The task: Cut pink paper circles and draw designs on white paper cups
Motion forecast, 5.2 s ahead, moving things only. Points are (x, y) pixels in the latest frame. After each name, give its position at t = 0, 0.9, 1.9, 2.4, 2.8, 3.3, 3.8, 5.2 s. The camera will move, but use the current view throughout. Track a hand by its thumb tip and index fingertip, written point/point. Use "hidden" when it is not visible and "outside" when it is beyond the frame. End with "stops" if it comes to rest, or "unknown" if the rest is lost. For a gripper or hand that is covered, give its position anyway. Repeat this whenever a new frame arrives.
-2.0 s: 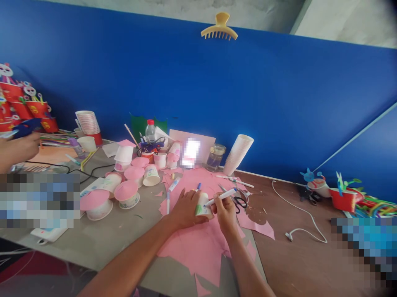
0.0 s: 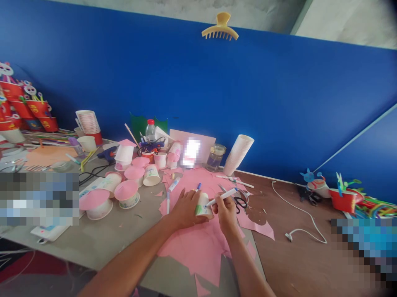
right hand: (215, 193)/(215, 202) (215, 193)/(214, 201) (215, 193)/(216, 201) (215, 192)/(216, 202) (222, 191)/(220, 198) (220, 191)/(220, 200) (218, 193)/(219, 202) (216, 195)/(215, 189)

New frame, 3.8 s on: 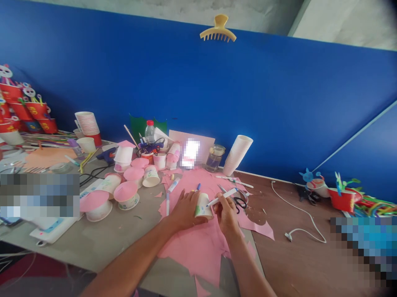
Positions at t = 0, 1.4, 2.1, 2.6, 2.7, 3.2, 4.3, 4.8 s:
white marker with blue end: (223, 196) (220, 202) (220, 203) (228, 199) (232, 198) (221, 199) stops
left hand: (207, 222)/(203, 195) (209, 218)/(203, 188) (210, 218)/(202, 186) (208, 216)/(203, 190) (208, 217)/(203, 191) (207, 216)/(204, 193) stops
right hand: (217, 193)/(219, 203) (216, 196)/(215, 190) (213, 197)/(213, 191) (221, 194)/(222, 188) (223, 194)/(223, 188) (216, 195)/(213, 204) stops

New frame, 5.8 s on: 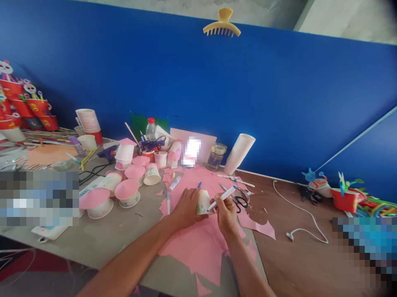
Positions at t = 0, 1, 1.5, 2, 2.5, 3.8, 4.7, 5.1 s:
white marker with blue end: (222, 198) (220, 199) (220, 199) (220, 199) (231, 195) (221, 200) (224, 199) (225, 199)
left hand: (208, 216)/(205, 193) (208, 216)/(205, 193) (206, 216)/(205, 193) (207, 216)/(205, 192) (208, 218)/(205, 190) (206, 211)/(200, 184) (181, 181)/(183, 176) (179, 185)/(178, 178)
right hand: (216, 194)/(215, 200) (214, 195)/(213, 201) (214, 195)/(213, 201) (214, 195)/(213, 202) (228, 190)/(224, 192) (214, 196)/(215, 188) (217, 194)/(219, 187) (219, 193)/(221, 187)

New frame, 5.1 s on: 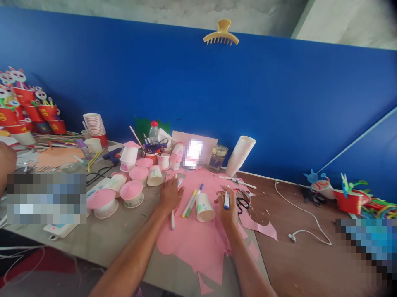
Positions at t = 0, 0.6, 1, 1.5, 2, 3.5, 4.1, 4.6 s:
blue marker cap: (202, 186) (202, 186) hidden hidden hidden (200, 191) (203, 193) (208, 196)
left hand: (182, 186)/(181, 180) (181, 185)/(180, 179) (202, 185)/(202, 185) (209, 181)/(205, 177) (208, 181)/(206, 180) (198, 192)/(202, 191) (200, 194)/(207, 193) (204, 193)/(208, 193)
right hand: (221, 194)/(222, 188) (221, 194)/(222, 188) (223, 193)/(226, 187) (226, 193)/(227, 186) (228, 192)/(229, 187) (224, 197)/(216, 196) stops

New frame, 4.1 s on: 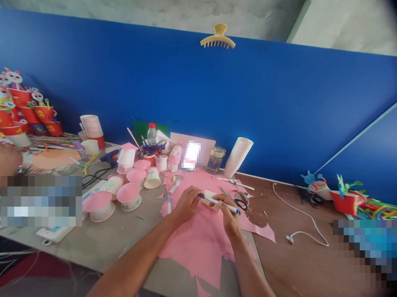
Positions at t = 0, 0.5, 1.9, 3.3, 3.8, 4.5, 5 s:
white paper cup with drawings: (212, 200) (212, 200) (212, 200) (193, 191) (193, 186) (186, 179) (178, 177)
white marker with blue end: (220, 204) (223, 202) (230, 198) (185, 210) (210, 200) (199, 196) (199, 196)
blue marker cap: (201, 196) (206, 198) hidden (191, 186) (216, 186) (201, 190) (201, 190)
left hand: (198, 197)/(205, 196) (202, 196)/(206, 195) (192, 188)/(196, 192) (204, 200)/(194, 177) (197, 197)/(190, 174) (190, 188)/(179, 169) (186, 183)/(173, 168)
right hand: (219, 201)/(213, 200) (224, 198)/(215, 200) (228, 195)/(231, 186) (203, 207)/(201, 198) (221, 203)/(213, 192) (226, 200)/(221, 193) (203, 209)/(193, 205)

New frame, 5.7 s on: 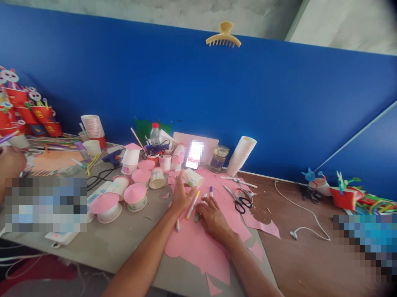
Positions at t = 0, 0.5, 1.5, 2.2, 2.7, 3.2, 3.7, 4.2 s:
white paper cup with drawings: (193, 179) (194, 180) (210, 199) (209, 199) (208, 199) (205, 202) stops
white marker with green cap: (201, 207) (214, 203) (223, 194) (226, 197) (230, 195) (227, 194) (215, 196) (214, 196)
left hand: (195, 186)/(185, 169) (196, 188)/(189, 170) (212, 211)/(209, 185) (209, 211)/(209, 186) (203, 211)/(208, 185) (203, 211)/(206, 187) (211, 201)/(215, 194) (209, 196)/(210, 199)
right hand: (202, 215)/(195, 213) (215, 207)/(206, 202) (225, 200)/(218, 192) (223, 198)/(219, 195) (226, 201)/(221, 190) (225, 200)/(217, 191) (217, 202)/(210, 193) (214, 202)/(210, 196)

